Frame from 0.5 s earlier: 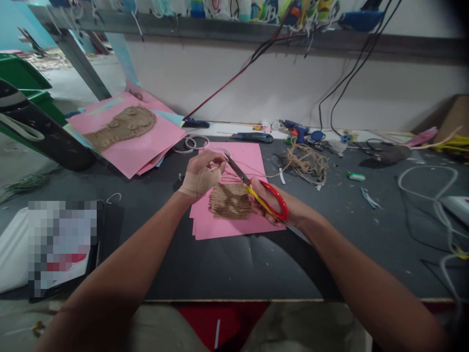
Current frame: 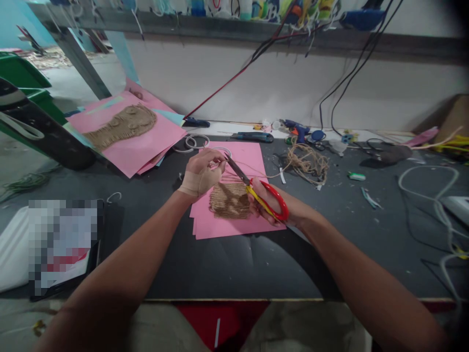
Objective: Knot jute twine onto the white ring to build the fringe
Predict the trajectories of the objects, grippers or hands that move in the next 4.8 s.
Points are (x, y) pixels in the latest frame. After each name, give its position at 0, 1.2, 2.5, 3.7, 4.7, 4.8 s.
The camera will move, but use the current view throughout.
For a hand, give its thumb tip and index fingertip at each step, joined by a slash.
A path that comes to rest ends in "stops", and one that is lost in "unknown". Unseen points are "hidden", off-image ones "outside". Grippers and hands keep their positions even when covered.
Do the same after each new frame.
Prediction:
red and yellow scissors: (256, 191) (255, 192) (263, 178) (277, 166) (273, 167) (273, 168)
long jute twine strand: (256, 173) (257, 174) (248, 171) (253, 154) stops
short jute twine piece: hidden hidden (221, 162) (211, 163) (224, 175) (224, 175)
left hand: (222, 162)/(225, 163) (223, 162)/(226, 164) (223, 163)/(226, 163) (212, 161)/(213, 158) (225, 173)/(224, 175) (225, 171)/(224, 174)
right hand: (250, 181)/(251, 206) (247, 180)/(251, 205) (261, 167)/(259, 193) (270, 165)/(273, 173) (269, 169)/(274, 174) (269, 170)/(274, 174)

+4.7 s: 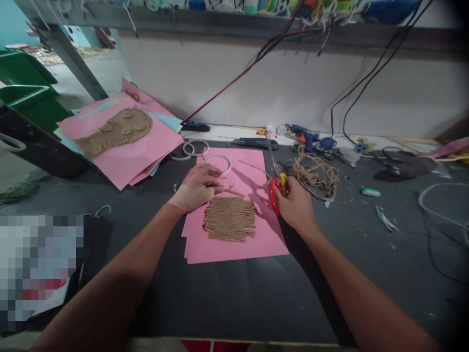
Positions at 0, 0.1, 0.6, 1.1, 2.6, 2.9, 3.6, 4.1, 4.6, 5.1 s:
red and yellow scissors: (276, 182) (276, 183) (275, 182) (275, 181) (236, 276) (240, 278) stops
long jute twine strand: (256, 166) (256, 166) (256, 166) (256, 166) (256, 166) (256, 166) (254, 160) (240, 162) (241, 161) (238, 159)
short jute twine piece: (222, 188) (223, 189) (222, 178) (221, 179) (221, 179) (221, 179) hidden hidden hidden hidden
left hand: (223, 188)/(222, 190) (223, 186)/(221, 188) (213, 175)/(212, 176) (207, 167)/(210, 165) (212, 166)/(217, 163) (213, 167)/(217, 165) (224, 168)/(229, 166) (232, 167)/(234, 166) (230, 162)/(232, 159) (234, 161)/(234, 158)
right hand: (272, 185)/(277, 189) (272, 185)/(277, 190) (272, 185)/(277, 189) (271, 184)/(278, 189) (257, 282)/(255, 280) (248, 182)/(250, 182) (257, 160)/(253, 157) (248, 163)/(241, 162) (247, 167)/(242, 161) (238, 159)/(243, 161)

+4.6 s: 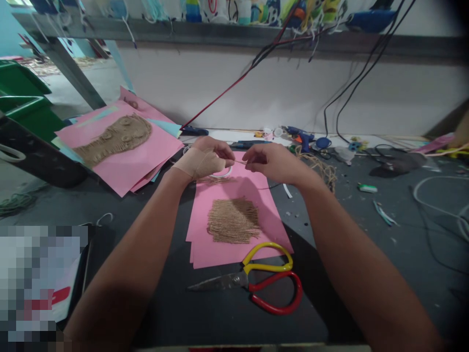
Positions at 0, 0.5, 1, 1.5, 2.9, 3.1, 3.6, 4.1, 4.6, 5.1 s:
right hand: (249, 168)/(243, 163) (240, 161)/(244, 163) (243, 158)/(244, 160) (245, 161)/(247, 163) (245, 161)/(246, 160) (245, 161)/(245, 160) (243, 159)/(245, 157) (242, 158)/(245, 153) (242, 163)/(245, 165) (246, 165)/(246, 164)

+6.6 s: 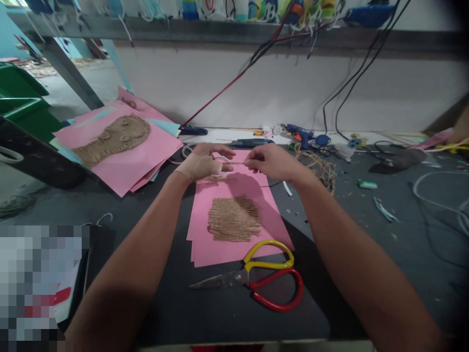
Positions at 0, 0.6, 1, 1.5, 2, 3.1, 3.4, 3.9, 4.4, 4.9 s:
red and yellow scissors: (248, 277) (248, 277) (248, 277) (248, 277) (248, 277) (244, 278) (249, 262) (261, 176) (267, 197) (268, 199)
left hand: (232, 167)/(235, 157) (236, 169)/(239, 167) (237, 172)/(238, 169) (236, 170)/(237, 170) (233, 173)/(234, 175) (225, 167)/(226, 165) (224, 167)/(225, 165) (222, 166)/(224, 165) (227, 163)/(227, 164) (228, 163)/(228, 165)
right hand: (245, 163)/(247, 168) (243, 168)/(243, 173) (245, 171)/(243, 174) (245, 170)/(242, 172) (249, 166)/(248, 164) (262, 271)/(257, 276) (283, 257)/(268, 259) (260, 179)/(251, 188) (273, 195)/(260, 213) (276, 196)/(262, 220)

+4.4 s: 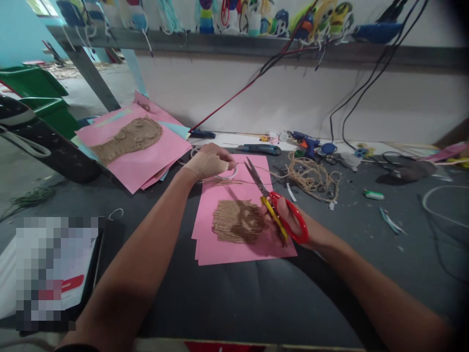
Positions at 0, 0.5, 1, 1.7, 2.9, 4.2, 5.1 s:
long jute twine strand: (255, 167) (255, 168) (256, 168) (267, 179) (265, 176) (267, 177) (266, 190)
left hand: (234, 166)/(234, 167) (236, 166)/(235, 168) (237, 168)/(237, 169) (245, 173)/(246, 173) (243, 173)/(245, 173) (244, 172)/(245, 173) (239, 172)/(239, 172)
right hand: (278, 199)/(265, 215) (281, 200)/(266, 222) (276, 199)/(265, 220) (276, 197)/(264, 216) (266, 203)/(266, 219) (260, 208)/(269, 224) (260, 207)/(268, 218)

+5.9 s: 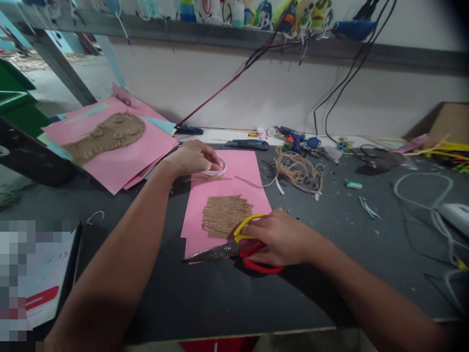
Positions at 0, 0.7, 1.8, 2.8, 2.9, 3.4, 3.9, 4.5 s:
red and yellow scissors: (240, 248) (233, 259) stops
left hand: (218, 169)/(219, 168) (220, 173)/(222, 168) (234, 178)/(237, 177) (245, 194)/(255, 189) (245, 195)/(254, 189) (247, 186)/(250, 180) (254, 181)/(253, 174) (256, 178)/(253, 175)
right hand: (250, 257)/(242, 240) (249, 276)/(241, 249) (251, 200)/(249, 189) (253, 195)/(252, 193) (251, 196)/(251, 195) (262, 187)/(261, 188) (260, 188)/(259, 190) (259, 189)/(258, 193)

